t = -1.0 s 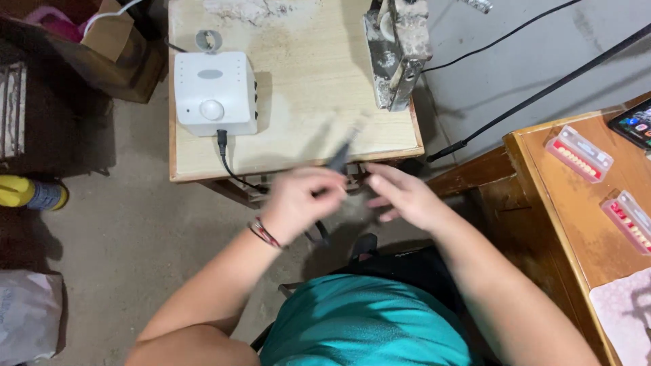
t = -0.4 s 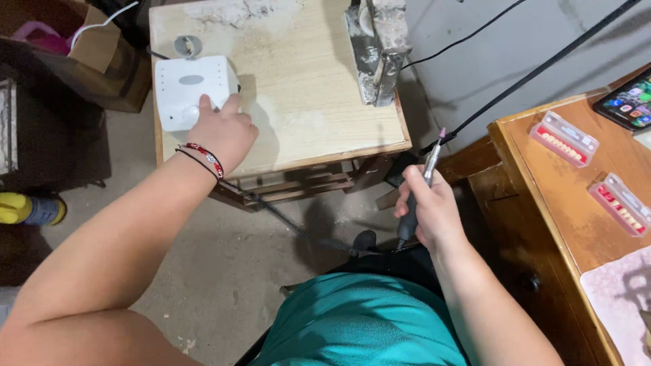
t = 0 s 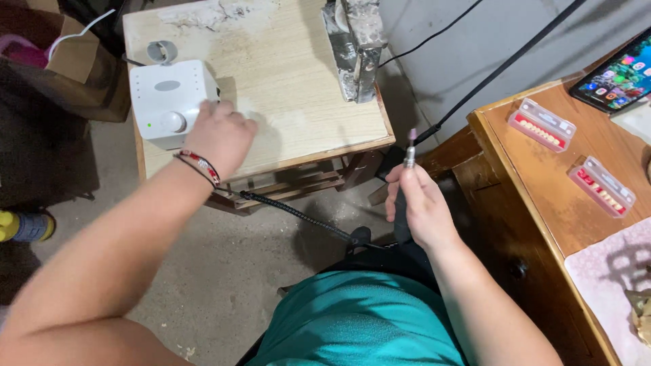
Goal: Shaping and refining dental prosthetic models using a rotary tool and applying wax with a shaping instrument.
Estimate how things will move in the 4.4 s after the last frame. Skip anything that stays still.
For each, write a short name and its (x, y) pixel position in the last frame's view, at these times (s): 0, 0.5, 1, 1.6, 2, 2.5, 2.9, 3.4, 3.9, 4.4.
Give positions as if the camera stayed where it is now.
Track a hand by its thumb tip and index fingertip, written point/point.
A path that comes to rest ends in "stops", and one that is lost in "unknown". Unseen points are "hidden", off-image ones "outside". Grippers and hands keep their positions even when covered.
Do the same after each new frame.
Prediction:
rotary handpiece with pink bit: (405, 191) (393, 199) stops
small artificial tooth: hidden (370, 190) (376, 194) (379, 195) stops
left hand: (241, 132)/(245, 135) (372, 192)/(369, 183) (381, 196)/(379, 187) (383, 194)/(380, 189) (385, 193)/(382, 188) (386, 194)/(384, 188) (386, 193)/(384, 189) stops
right hand: (406, 167)/(386, 179) (369, 204)/(383, 204) (372, 203)/(387, 206) (375, 206)/(386, 205) (378, 204)/(390, 202) (378, 206)/(395, 200) (379, 206)/(395, 203) (378, 200)/(388, 204) (378, 201)/(390, 210) (378, 198)/(389, 204)

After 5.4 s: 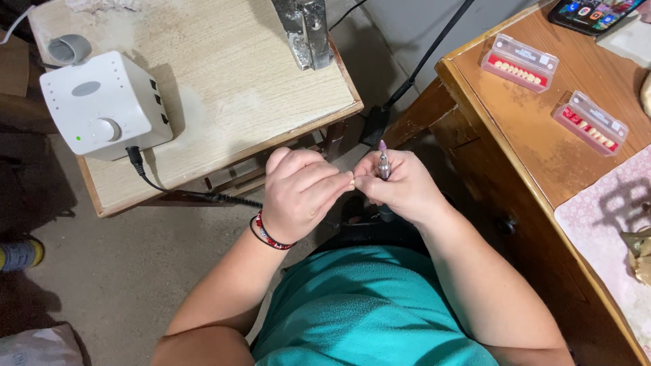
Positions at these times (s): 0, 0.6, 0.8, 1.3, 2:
rotary handpiece with pink bit: (384, 174) (387, 179) (386, 179) (387, 179) (388, 159)
left hand: (352, 178)/(352, 177) (356, 187)/(356, 182) (357, 183)/(356, 182) (360, 189)/(360, 185) (162, 140)/(174, 130)
right hand: (354, 183)/(357, 184) (358, 191)/(360, 190) (357, 192)/(359, 188) (360, 192)/(363, 194) (364, 168)/(383, 172)

